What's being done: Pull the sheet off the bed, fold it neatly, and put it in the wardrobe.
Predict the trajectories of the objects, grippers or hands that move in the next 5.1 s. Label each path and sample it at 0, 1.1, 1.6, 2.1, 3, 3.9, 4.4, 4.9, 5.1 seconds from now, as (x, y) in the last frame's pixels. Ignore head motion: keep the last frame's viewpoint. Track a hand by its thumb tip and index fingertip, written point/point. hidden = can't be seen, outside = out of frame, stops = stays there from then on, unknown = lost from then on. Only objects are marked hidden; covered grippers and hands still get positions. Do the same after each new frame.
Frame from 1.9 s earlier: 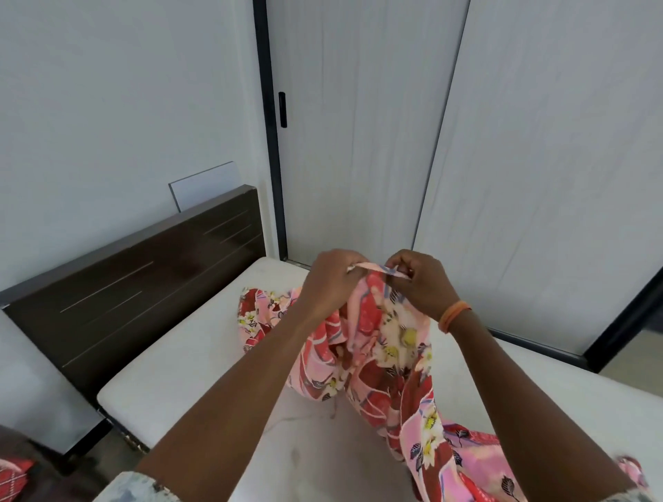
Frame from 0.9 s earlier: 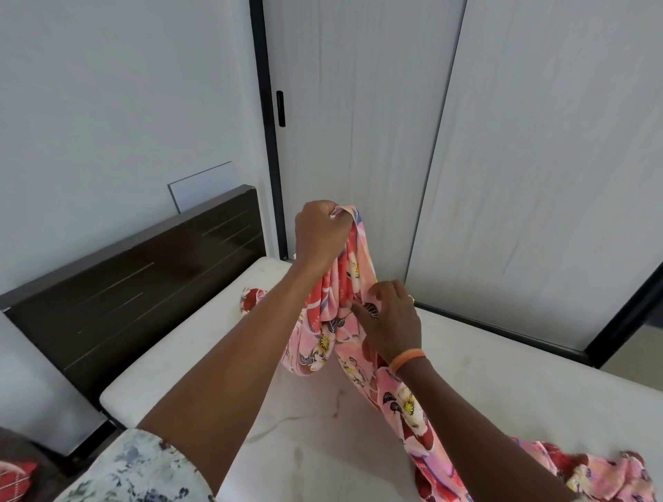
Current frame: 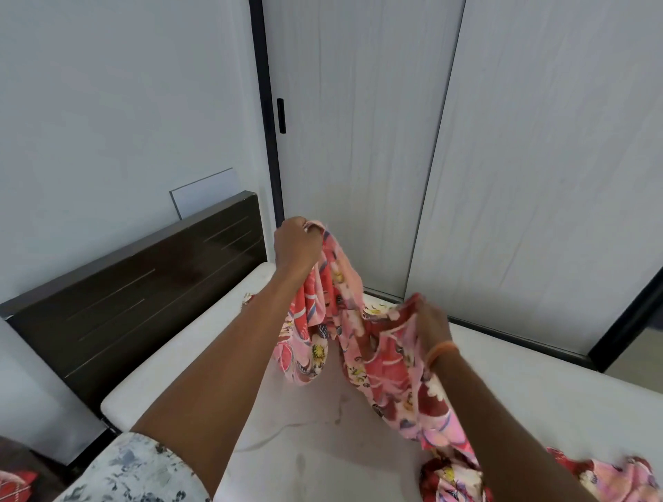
pink and red floral bedsheet: (378, 367) (417, 368) (428, 383) (434, 383) (435, 388) (440, 394) (438, 392) (439, 391) (434, 386)
left hand: (310, 228)/(314, 241) (385, 228)/(400, 226) (388, 260)/(381, 245) (419, 257)/(432, 258) (411, 286)/(407, 267) (427, 282)/(430, 286) (453, 306)/(445, 296) (438, 260)/(440, 257) (445, 238)/(452, 238)
right hand: (414, 295)/(399, 306) (463, 328)/(468, 344) (462, 297)/(452, 299) (456, 301)/(459, 289) (466, 281)/(447, 292) (466, 325)/(465, 312) (465, 312)/(457, 298) (463, 303)/(473, 296) (454, 287)/(473, 267)

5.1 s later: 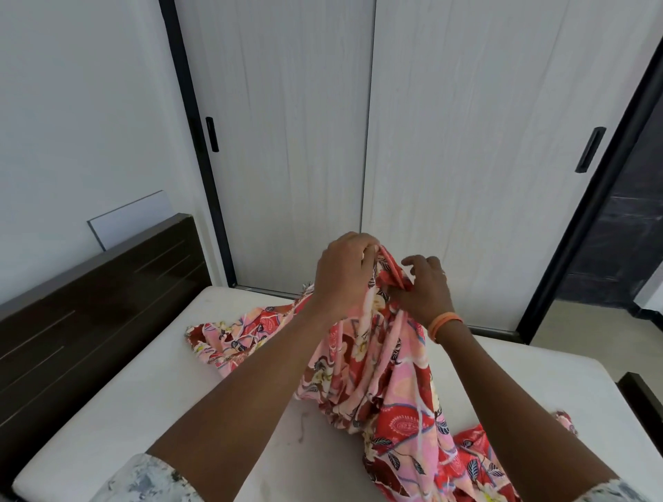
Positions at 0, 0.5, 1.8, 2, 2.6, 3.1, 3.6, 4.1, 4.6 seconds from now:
pink and red floral bedsheet: (378, 383) (373, 376) (361, 374) (364, 384) (377, 392) (388, 391) (379, 388) (378, 372) (373, 383)
left hand: (371, 243)/(378, 242) (370, 221)/(381, 225) (277, 218)/(283, 218) (268, 234)/(274, 235) (325, 296)/(324, 299) (387, 294)/(387, 301) (388, 244)/(392, 258) (303, 227)/(313, 241) (353, 280)/(346, 265)
right hand: (387, 287)/(401, 266) (392, 289)/(395, 294) (421, 316)/(422, 308) (415, 326)/(416, 324) (420, 297)/(410, 302) (403, 278)/(400, 293) (405, 264)/(407, 261) (463, 330)/(465, 319) (426, 270)/(413, 271)

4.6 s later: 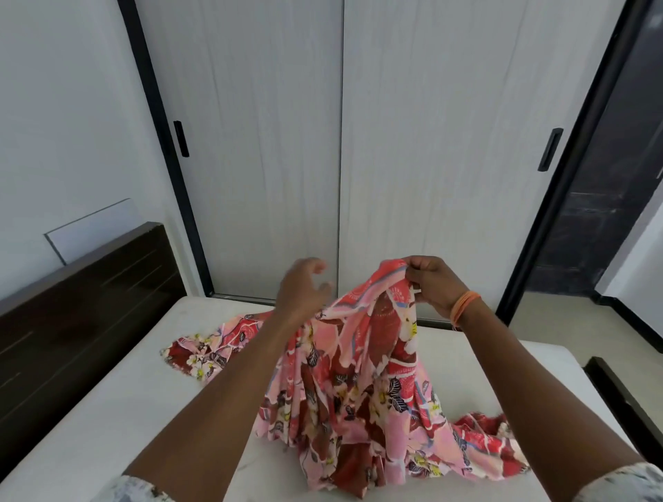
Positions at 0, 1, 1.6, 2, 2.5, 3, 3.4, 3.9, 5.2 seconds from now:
pink and red floral bedsheet: (354, 388) (357, 385) (350, 383) (372, 398) (355, 385) (337, 402) (316, 406) (310, 405) (282, 421)
left hand: (330, 285)/(323, 270) (338, 243)/(344, 255) (314, 241)/(317, 241) (372, 289)/(375, 291) (324, 248)/(334, 261) (293, 343)/(289, 362) (261, 371)/(269, 371) (303, 365)/(313, 357) (298, 501)/(316, 476)
right hand: (402, 272)/(389, 273) (407, 282)/(406, 279) (405, 317)/(397, 321) (381, 288)/(384, 288) (424, 333)/(423, 342) (405, 383)/(404, 395) (372, 359)/(369, 370) (335, 357)/(325, 358) outside/(306, 473)

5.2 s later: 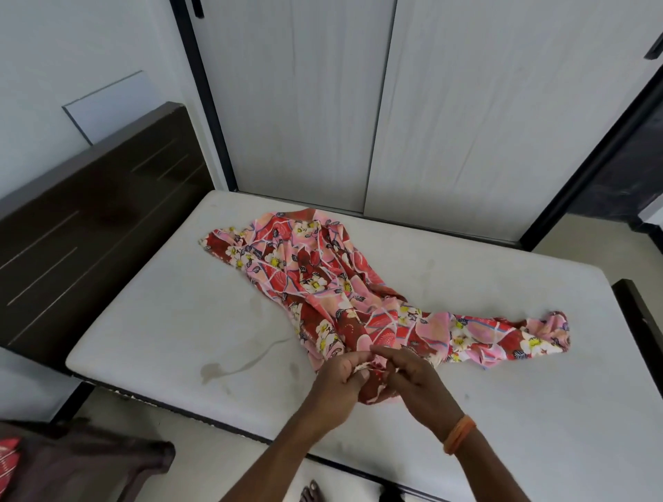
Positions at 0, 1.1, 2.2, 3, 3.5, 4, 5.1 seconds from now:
pink and red floral bedsheet: (347, 305) (323, 323) (317, 302) (332, 307) (385, 329) (371, 300) (417, 304)
left hand: (365, 369)/(381, 352) (199, 311)/(220, 301) (196, 258)/(221, 251) (314, 256)/(323, 253) (385, 263)/(415, 281) (426, 353)/(422, 348) (545, 365)/(533, 343)
right hand: (391, 374)/(371, 349) (273, 273)/(282, 279) (234, 273)/(242, 273) (319, 283)/(316, 253) (424, 285)/(409, 284) (537, 283)/(513, 287) (604, 261)/(582, 271)

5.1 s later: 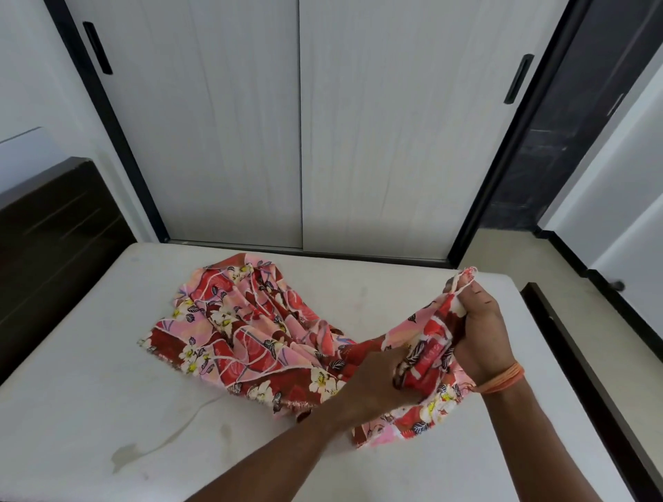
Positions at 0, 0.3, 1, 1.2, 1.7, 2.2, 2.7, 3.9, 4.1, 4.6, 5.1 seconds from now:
pink and red floral bedsheet: (311, 347) (310, 347) (301, 344) (304, 345) (331, 334) (302, 330) (337, 351) (331, 350) (335, 346) (343, 338) (345, 342)
left hand: (430, 388)/(421, 366) (413, 374)/(412, 358) (397, 357)/(396, 357) (394, 342)/(394, 335) (349, 268)/(350, 260) (379, 310)/(390, 306) (397, 285)/(395, 277) (373, 304)/(365, 304) (340, 264)/(334, 268) (367, 214)/(367, 235) (403, 231)/(407, 224)
right hand: (457, 284)/(441, 295) (462, 279)/(445, 291) (446, 269)/(431, 279) (448, 263)/(434, 277) (462, 224)/(447, 231) (456, 207)/(442, 227) (456, 199)/(436, 214) (468, 196)/(448, 210) (472, 204)/(460, 222) (447, 176)/(435, 189) (431, 174)/(462, 208)

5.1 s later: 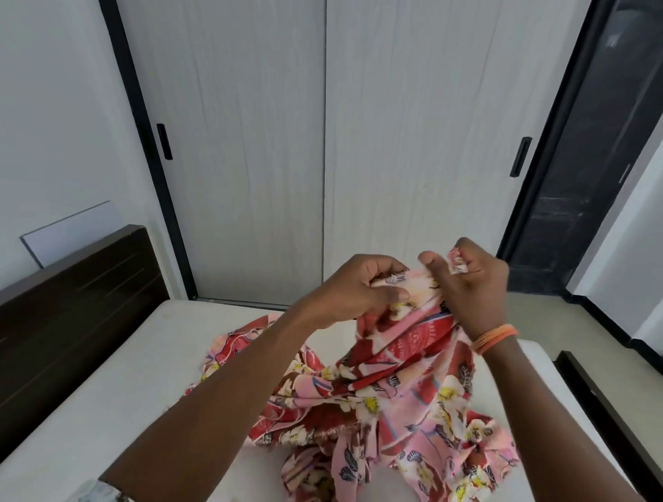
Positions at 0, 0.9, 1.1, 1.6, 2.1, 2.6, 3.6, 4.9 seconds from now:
pink and red floral bedsheet: (357, 393) (393, 394) (395, 396) (393, 392) (394, 389) (390, 401) (388, 405) (406, 391)
left hand: (407, 293)/(411, 286) (485, 311)/(486, 299) (495, 315)/(490, 304) (488, 291)/(494, 294) (467, 279)/(456, 290) (475, 385)/(455, 376) (476, 328)/(473, 325) (443, 251)/(434, 266)
right hand: (426, 246)/(457, 274) (527, 225)/(531, 275) (521, 224)/(525, 272) (506, 229)/(501, 273) (506, 231)/(510, 276) (526, 225)/(532, 273) (466, 239)/(499, 264) (470, 278)/(504, 269)

